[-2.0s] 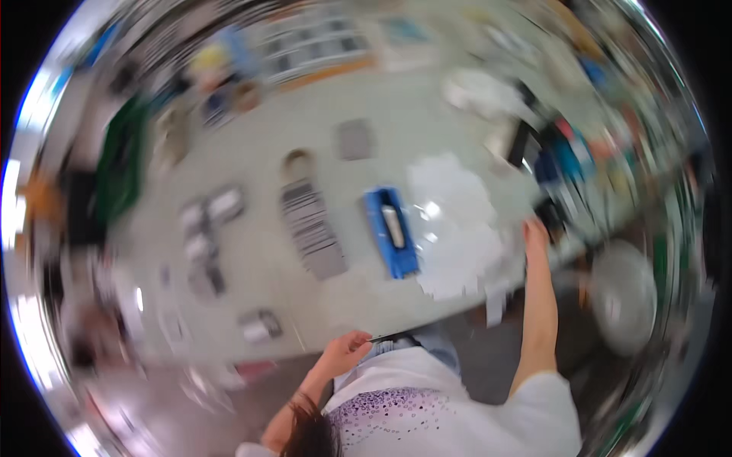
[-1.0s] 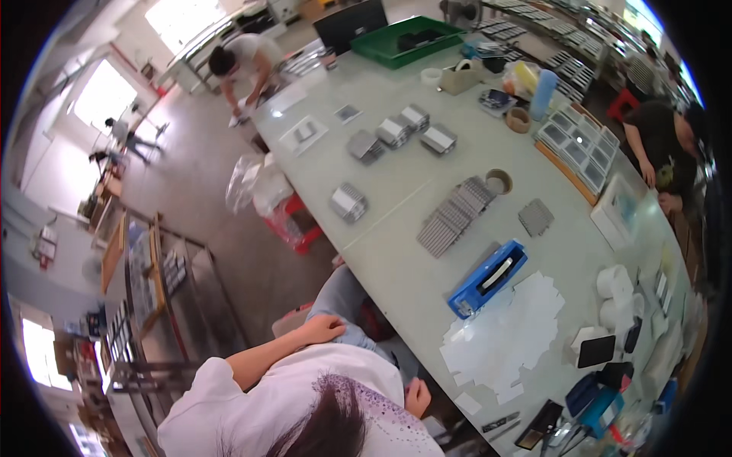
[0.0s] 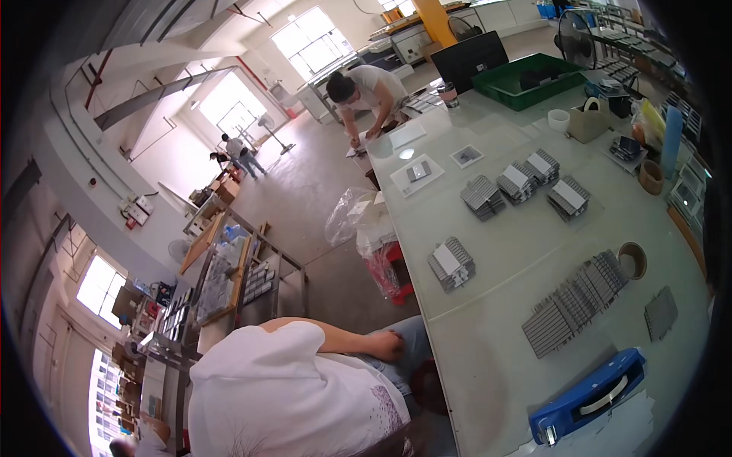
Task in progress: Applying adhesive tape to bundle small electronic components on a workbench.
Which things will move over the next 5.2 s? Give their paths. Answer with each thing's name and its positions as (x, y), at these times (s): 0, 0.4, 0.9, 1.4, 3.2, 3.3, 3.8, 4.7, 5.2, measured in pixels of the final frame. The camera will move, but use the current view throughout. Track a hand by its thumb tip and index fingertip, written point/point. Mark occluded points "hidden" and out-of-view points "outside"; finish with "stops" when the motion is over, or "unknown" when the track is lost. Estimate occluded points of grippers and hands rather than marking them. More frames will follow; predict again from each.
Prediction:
red plastic stool with beige seat: (332, 381) (332, 381) (332, 381) (332, 381) (428, 419) (428, 422) (443, 410) (444, 409) (454, 405)
left hand: (398, 357)/(398, 353) (431, 373)/(438, 366) (481, 366)/(487, 354) (467, 364)/(470, 357) (447, 376)/(457, 363) (449, 381)/(462, 368) (307, 447)/outside (245, 393)/(230, 413) (237, 302)/(210, 307)
right hand: (450, 431)/(445, 431) (460, 432)/(457, 431) outside outside (408, 426)/(400, 420) (410, 428)/(402, 422) (418, 449)/(415, 445) (409, 449)/(410, 447) (414, 447)/(416, 448)

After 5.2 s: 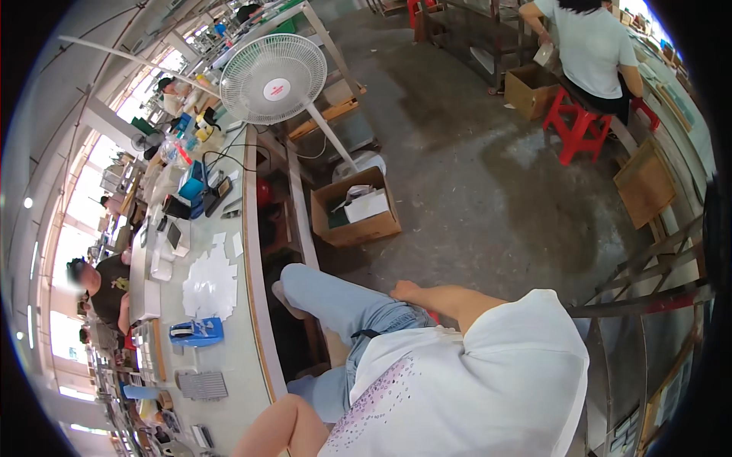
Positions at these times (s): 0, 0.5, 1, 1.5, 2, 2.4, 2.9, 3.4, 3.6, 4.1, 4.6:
left hand: outside outside outside outside (270, 376)/(278, 367) (276, 380)/(285, 372) (277, 399)/(276, 394) (265, 350)/(258, 349) (265, 366)/(259, 366) stops
right hand: (389, 294)/(395, 291) (392, 296)/(398, 296) (389, 293)/(395, 292) (312, 301)/(303, 292) (254, 365)/(240, 353) (260, 370)/(248, 358) (273, 373)/(259, 364) (265, 360)/(236, 349) (259, 366)/(230, 351) (226, 382)/(201, 375) (227, 381)/(203, 376)

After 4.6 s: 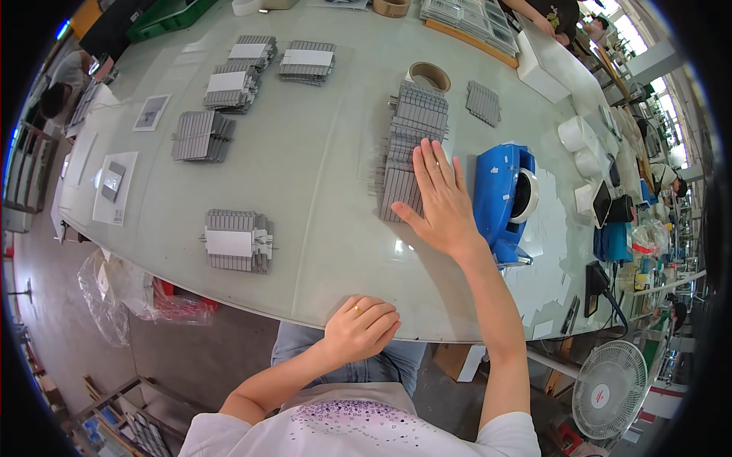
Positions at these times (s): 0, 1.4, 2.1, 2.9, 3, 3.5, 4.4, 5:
grey ribbed component panel: (400, 194) (396, 254) (386, 304) (384, 313) stops
white paper strip: hidden hidden hidden (487, 308) (465, 315) (403, 311) (381, 310) (378, 308)
left hand: (393, 320)/(396, 317) (371, 339)/(374, 335) (359, 347)/(363, 343) (341, 328)/(351, 317) (342, 328)/(351, 316) (350, 334)/(354, 312) stops
right hand: (394, 204)/(420, 149) (393, 304)/(397, 278) (378, 347)/(382, 325) (459, 326)/(481, 314) (442, 342)/(461, 329) (428, 313)/(428, 304) (405, 306)/(403, 304) (452, 296)/(452, 293)

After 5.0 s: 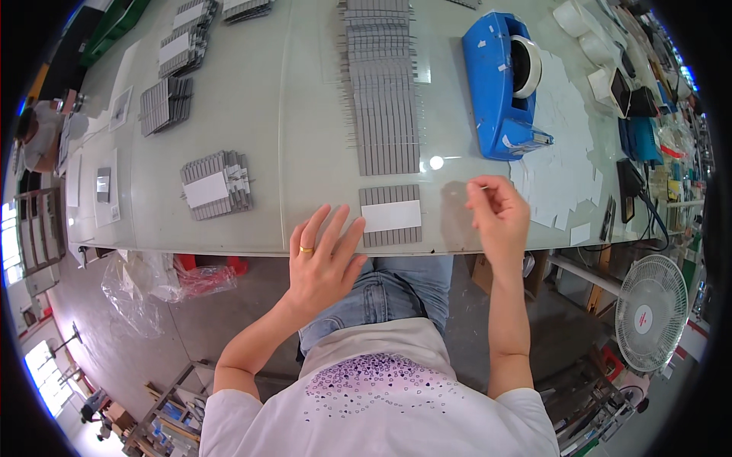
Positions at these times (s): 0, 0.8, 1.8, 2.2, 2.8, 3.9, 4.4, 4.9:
piece of clear tape: hidden (528, 170) (421, 252) (398, 263) (397, 258) (389, 232) hidden hidden
left hand: (359, 254)/(358, 223) (514, 148)/(517, 149) (402, 251)/(395, 246) (368, 267)/(361, 264) (373, 264)/(366, 261) (367, 237)/(348, 225) (359, 258)/(359, 239) (355, 265)/(363, 247)
right hand: (470, 187)/(470, 184) (534, 184)/(534, 181) (441, 253)/(444, 245) (415, 254)/(420, 249) (410, 258)/(420, 251) (414, 229)/(428, 226) (403, 252)/(404, 228) (383, 263)/(381, 252)

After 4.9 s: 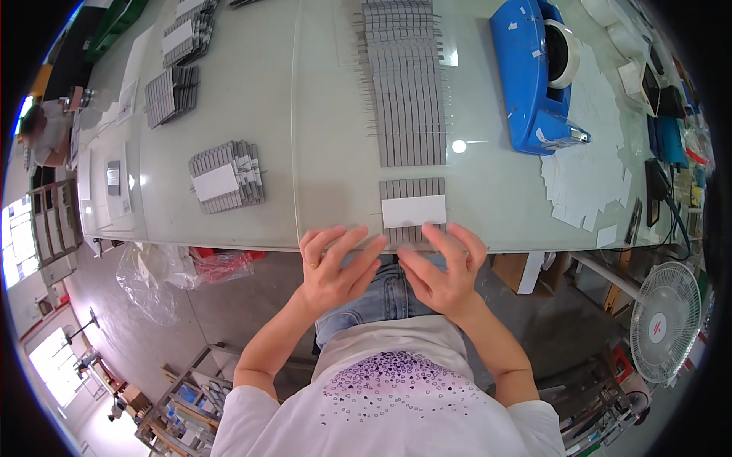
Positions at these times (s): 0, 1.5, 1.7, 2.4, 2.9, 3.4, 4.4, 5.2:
craft knife: (633, 222) (633, 222) (634, 215) (494, 243) (389, 252) (387, 248) stops
left hand: (374, 259)/(383, 241) (353, 256)/(362, 234) (346, 242)/(356, 218) (364, 241)/(385, 215) (369, 244)/(387, 216) stops
right hand: (404, 259)/(402, 247) (593, 220)/(596, 217) (631, 218)/(635, 218) (505, 266)/(507, 233) (400, 273)/(401, 242) (398, 270)/(401, 237) (399, 274)/(401, 233) (398, 271)/(404, 231)

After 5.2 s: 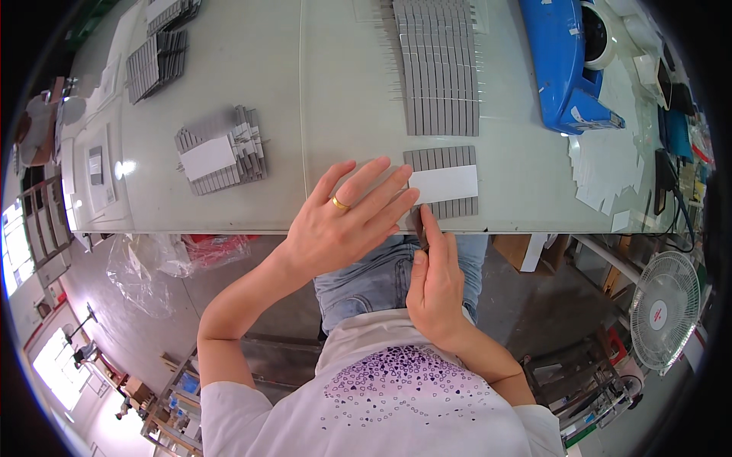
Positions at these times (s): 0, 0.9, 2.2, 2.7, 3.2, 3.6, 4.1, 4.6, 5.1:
craft knife: (419, 225) (642, 200) (641, 210) stops
right hand: (419, 253)/(427, 208) (641, 198)/(646, 197) (427, 234)/(426, 228) (428, 233)/(426, 228) (417, 247)/(421, 214) (423, 244)/(431, 215) (428, 244)/(434, 218) (422, 244)/(433, 209) (476, 239)/(489, 204)

